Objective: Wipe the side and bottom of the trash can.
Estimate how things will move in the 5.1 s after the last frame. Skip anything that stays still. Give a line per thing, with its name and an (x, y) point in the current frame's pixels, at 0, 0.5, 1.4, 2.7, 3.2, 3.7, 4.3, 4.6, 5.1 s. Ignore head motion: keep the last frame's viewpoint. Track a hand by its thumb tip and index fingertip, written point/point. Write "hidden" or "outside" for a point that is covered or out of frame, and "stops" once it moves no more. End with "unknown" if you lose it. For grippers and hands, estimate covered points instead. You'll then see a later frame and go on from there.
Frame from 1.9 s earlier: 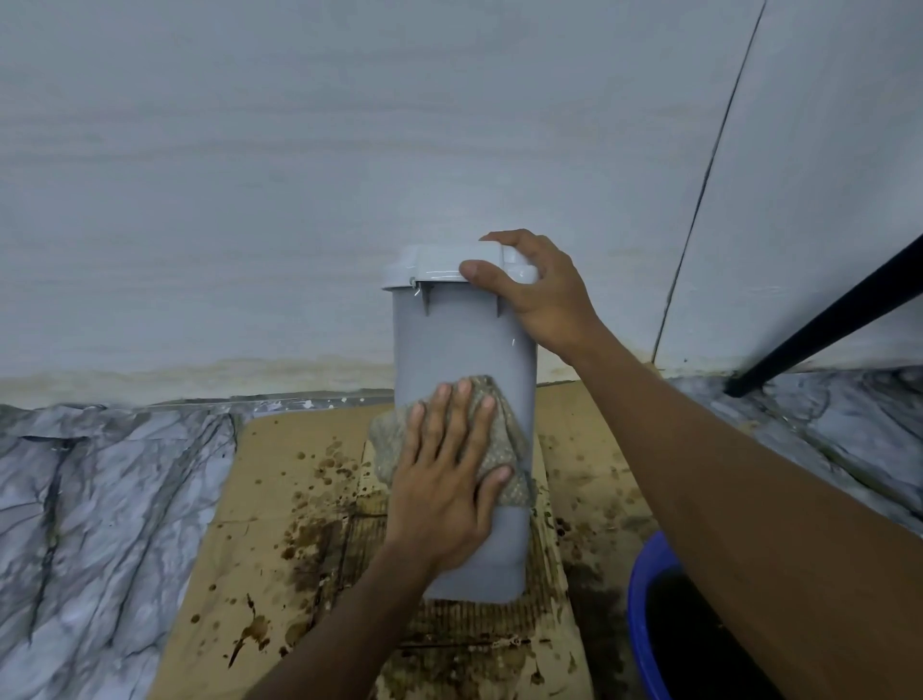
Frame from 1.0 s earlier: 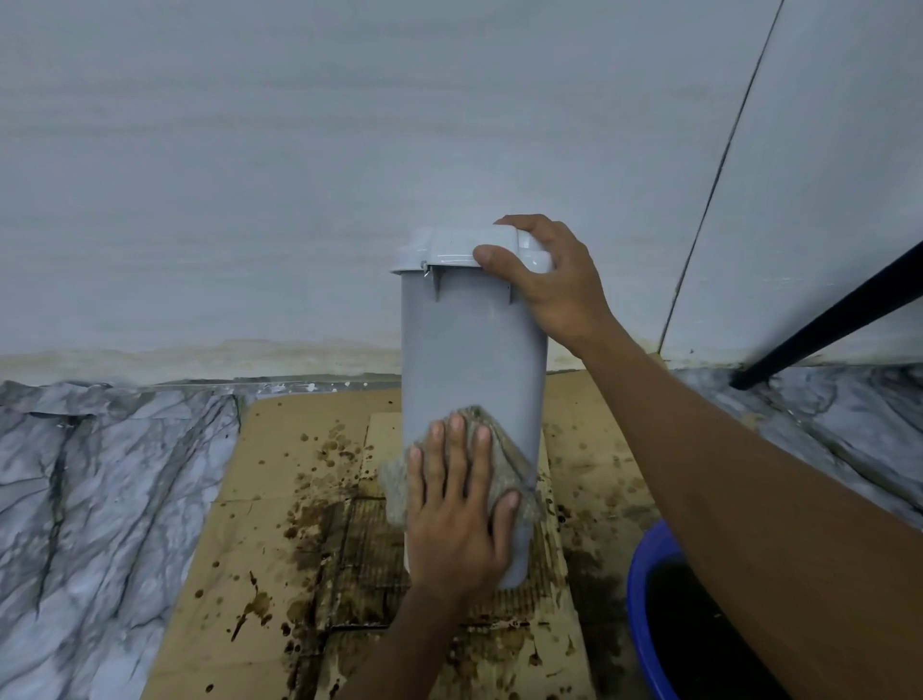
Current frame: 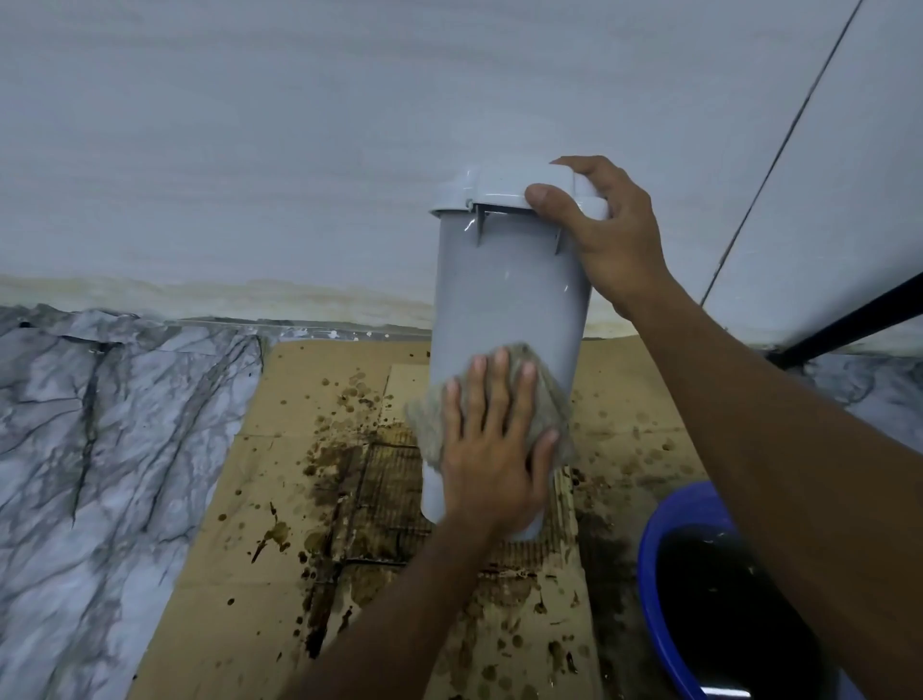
gray pedal trash can with white lid: (508, 339) (510, 341) (509, 359) (517, 423) (505, 433) (483, 434) (489, 403) (491, 363) (486, 356)
gray-brown cleaning cloth: (490, 407) (492, 433) (470, 331) (531, 311) (469, 299) (398, 328) (403, 309) (407, 267) (432, 322)
left hand: (548, 424)/(520, 360) (551, 469)/(548, 405) (470, 327)/(429, 285) (608, 326)/(619, 285) (528, 255)/(529, 286) (464, 284)/(437, 263) (461, 270)/(442, 246) (432, 274)/(409, 217) (474, 304)/(417, 266)
right hand: (533, 184)/(547, 168) (537, 179)/(552, 166) (526, 196)/(547, 172) (371, 567)/(436, 462) (614, 507)/(600, 406) (600, 405)/(572, 309) (556, 373)/(548, 279) (550, 248)/(553, 216) (540, 227)/(547, 205)

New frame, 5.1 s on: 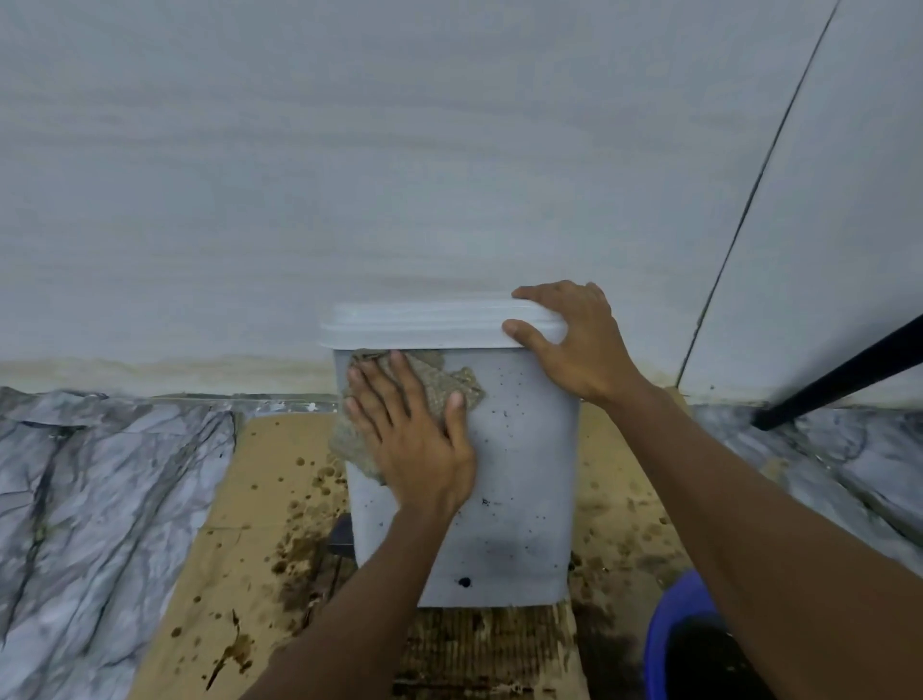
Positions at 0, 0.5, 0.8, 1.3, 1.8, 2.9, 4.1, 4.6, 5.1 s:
gray-brown cleaning cloth: (404, 411) (425, 434) (448, 407) (516, 414) (524, 429) (482, 498) (474, 544) (529, 522) (479, 451)
left hand: (447, 390)/(387, 354) (479, 449)/(444, 388) (506, 394)/(453, 348) (562, 438)/(564, 381) (581, 454)/(578, 393) (517, 526)/(531, 467) (498, 572)/(517, 519) (576, 556)/(585, 497) (528, 478)/(511, 411)
right hand: (511, 312)/(517, 288) (513, 310)/(518, 284) (525, 308)/(524, 288) (544, 306)/(524, 287) stops

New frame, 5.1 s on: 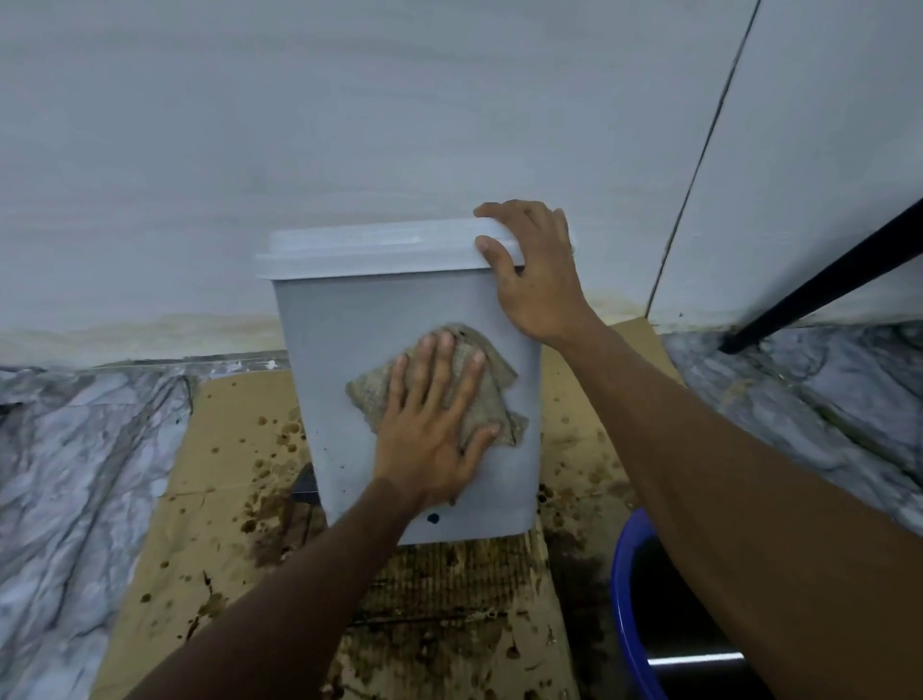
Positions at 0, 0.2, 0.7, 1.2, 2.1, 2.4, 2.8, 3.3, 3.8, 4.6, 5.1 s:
gray-brown cleaning cloth: (437, 393) (459, 473) (480, 473) (398, 421) (393, 410) (395, 453) (381, 469) (375, 474) (368, 477) (405, 488) (425, 449)
left hand: (490, 416)/(468, 348) (497, 507)/(501, 445) (513, 503)/(529, 447) (423, 442)/(442, 386) (433, 425)/(413, 368) (423, 468)/(418, 411) (394, 456)/(330, 438) (377, 448)/(313, 458) (363, 451)/(299, 472) (440, 521)/(449, 466) (476, 466)/(457, 405)
right hand: (490, 230)/(481, 211) (494, 230)/(486, 209) (494, 227)/(486, 208) (488, 229)/(483, 209) (458, 252)/(476, 217) stops

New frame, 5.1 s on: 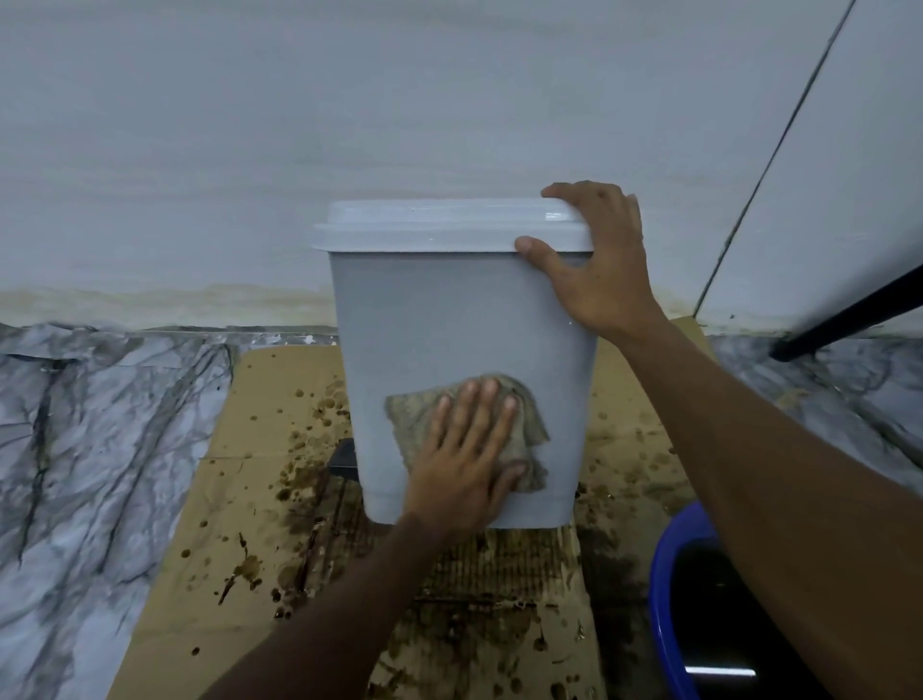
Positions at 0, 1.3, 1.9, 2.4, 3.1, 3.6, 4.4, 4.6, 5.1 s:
gray pedal trash can with white lid: (461, 361) (464, 359) (463, 378) (463, 395) (468, 447) (451, 455) (432, 477) (425, 486) (400, 530)
gray-brown cleaning cloth: (467, 433) (510, 427) (413, 387) (226, 281) (382, 296) (354, 348) (346, 442) (362, 456) (338, 491)
left hand: (517, 455)/(503, 391) (560, 452)/(555, 387) (429, 374)/(394, 322) (170, 244)/(249, 235) (453, 276)/(435, 253) (405, 284)/(384, 276) (372, 366)/(313, 332) (376, 398)/(313, 343) (363, 459)/(327, 347)
right hand: (525, 234)/(545, 197) (522, 233)/(545, 198) (521, 251)/(548, 210) (528, 314)/(559, 257) (537, 439)/(567, 376) (605, 376)/(583, 327) (541, 388)/(566, 307) (538, 365)/(516, 309) (439, 622)/(473, 409)

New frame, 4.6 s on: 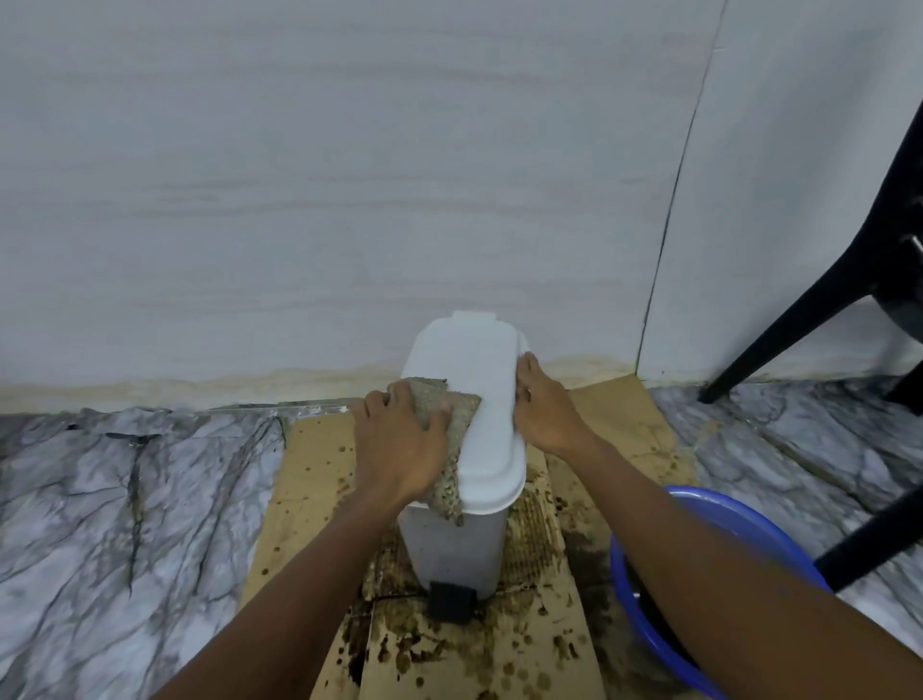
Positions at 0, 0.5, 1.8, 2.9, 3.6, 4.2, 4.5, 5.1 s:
gray pedal trash can with white lid: (461, 455) (455, 462) (478, 403) (481, 400) (470, 400) stops
gray-brown cleaning cloth: (433, 433) (426, 445) (477, 427) (477, 443) (485, 386) (492, 449) (497, 463) (489, 418)
left hand: (442, 400)/(404, 382) (442, 421)/(414, 382) (482, 447)/(483, 397) (479, 461)/(495, 414) (510, 395)/(479, 353) (515, 464)/(484, 430) (518, 497)/(502, 444) (516, 432)/(504, 378)
right hand: (515, 390)/(502, 363) (476, 511)/(485, 404) (497, 299)/(498, 286) (503, 299)/(504, 288) (485, 298)/(494, 283) stops

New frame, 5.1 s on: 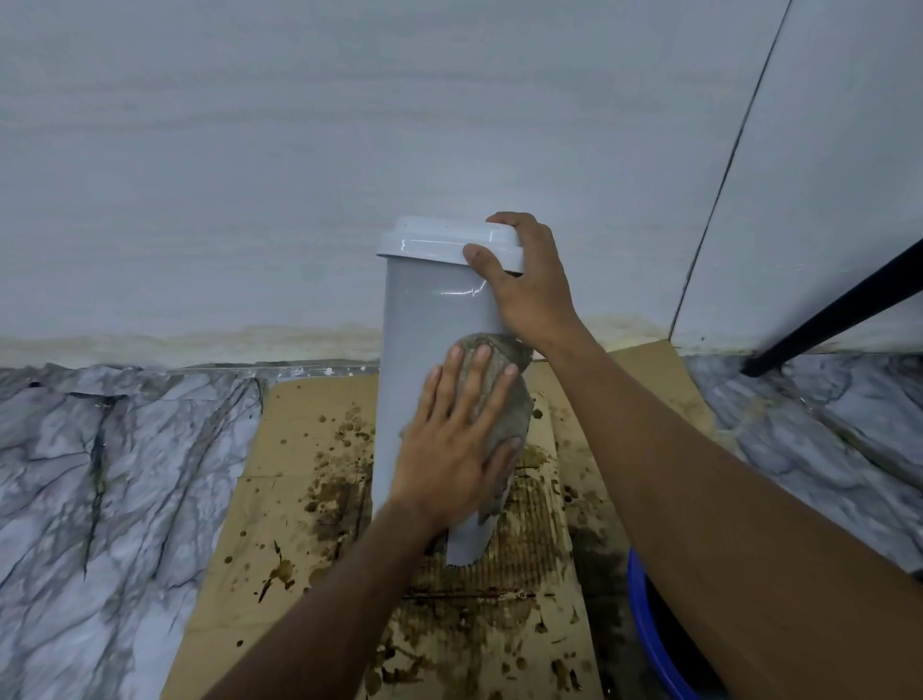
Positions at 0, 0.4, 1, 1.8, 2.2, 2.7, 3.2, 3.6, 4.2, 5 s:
gray pedal trash can with white lid: (444, 387) (452, 388) (454, 392) (502, 391) (418, 411) (413, 420) (381, 457) (408, 455) (420, 467) (448, 442)
gray-brown cleaning cloth: (479, 411) (446, 373) (475, 372) (487, 408) (407, 366) (341, 273) (296, 410) (294, 409) (440, 404) (494, 376)
left hand: (515, 430)/(500, 358) (449, 370)/(382, 324) (507, 389)/(439, 340) (488, 404)/(420, 371) (380, 351)/(350, 349) (323, 265)/(346, 256) (286, 396)/(273, 349) (299, 388)/(279, 351) (483, 395)/(464, 338) (552, 371)/(527, 314)
right hand: (470, 245)/(488, 221) (477, 246)/(495, 224) (487, 254)/(504, 228) (580, 270)/(585, 255) (449, 285)/(466, 257) (401, 337)/(403, 297) (425, 333)/(425, 321) (482, 322)/(517, 297) (533, 316)/(562, 312) (591, 320)/(616, 333)

